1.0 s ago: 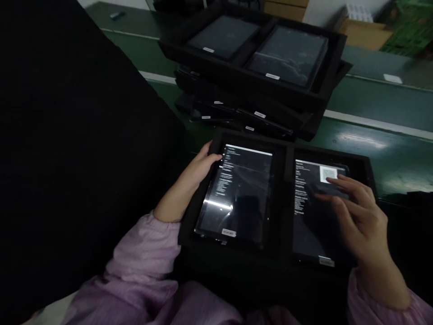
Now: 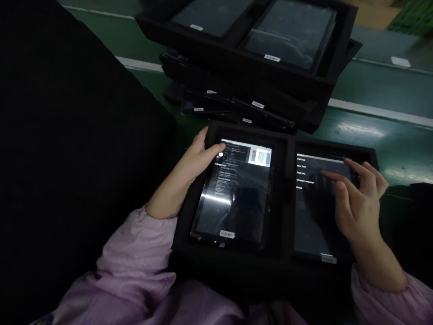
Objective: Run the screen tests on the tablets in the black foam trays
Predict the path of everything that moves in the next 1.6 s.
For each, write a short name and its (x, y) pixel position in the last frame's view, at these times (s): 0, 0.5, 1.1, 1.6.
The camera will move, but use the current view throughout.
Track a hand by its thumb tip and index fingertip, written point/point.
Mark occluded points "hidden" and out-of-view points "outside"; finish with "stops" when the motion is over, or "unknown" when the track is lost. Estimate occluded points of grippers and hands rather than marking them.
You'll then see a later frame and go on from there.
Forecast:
right hand: (336, 184)/(320, 174) (343, 185)/(325, 171) (334, 183)/(321, 172) (347, 183)/(326, 176)

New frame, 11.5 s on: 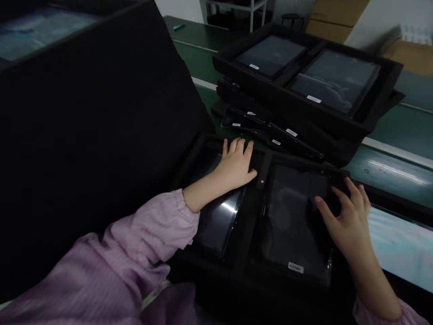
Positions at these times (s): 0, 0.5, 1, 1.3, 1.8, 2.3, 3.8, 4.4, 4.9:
black foam tray with two tablets: (250, 217) (250, 217) (249, 211) (249, 213) (262, 213) stops
left hand: (252, 169)/(251, 141) (234, 157)/(227, 137) (177, 195)/(177, 171) (183, 190)/(181, 178) (209, 195)/(197, 158) (206, 171)/(198, 153) (210, 202)/(193, 169) (197, 192)/(189, 167) (193, 212)/(190, 169)
right hand: (316, 198)/(325, 188) (323, 194)/(331, 181) (362, 271)/(360, 244) (343, 284)/(353, 256) (316, 249)/(319, 225) (324, 263)/(313, 243) (315, 286)/(299, 277) (312, 278)/(298, 262) (288, 276)/(277, 256)

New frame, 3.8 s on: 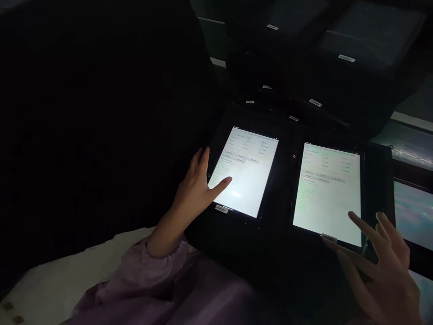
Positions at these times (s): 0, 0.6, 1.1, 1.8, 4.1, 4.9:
left hand: (229, 179)/(207, 148) (217, 168)/(204, 147) (215, 187)/(205, 148) (213, 189)/(204, 150) (204, 148)/(213, 151) (207, 148)/(213, 153)
right hand: (338, 250)/(321, 243) (334, 243)/(321, 229) (311, 242)/(303, 223) (322, 238)/(313, 223) (334, 200)/(319, 190) (362, 190)/(345, 186)

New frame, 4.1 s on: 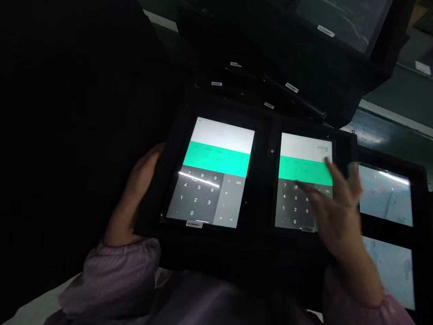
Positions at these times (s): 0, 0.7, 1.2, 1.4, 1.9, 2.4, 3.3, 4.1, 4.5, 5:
right hand: (313, 195)/(298, 184) (336, 181)/(320, 177) (285, 189)/(270, 177) (242, 177)/(232, 167) (241, 175)/(232, 167) (221, 192)/(206, 180) (241, 174)/(233, 170) (312, 168)/(301, 163) (333, 175)/(318, 156) (324, 176)/(302, 166)

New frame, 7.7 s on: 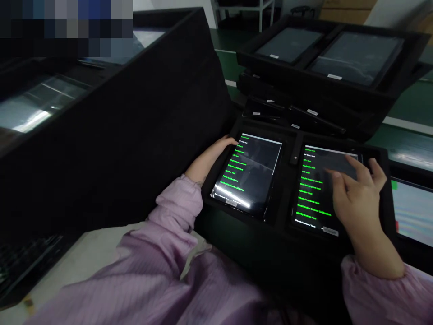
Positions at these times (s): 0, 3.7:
black foam tray with two tablets: (91, 77) (299, 190)
left hand: (239, 143)/(240, 141) (210, 150)/(213, 137)
right hand: (333, 174)/(320, 171) (403, 211)/(388, 210)

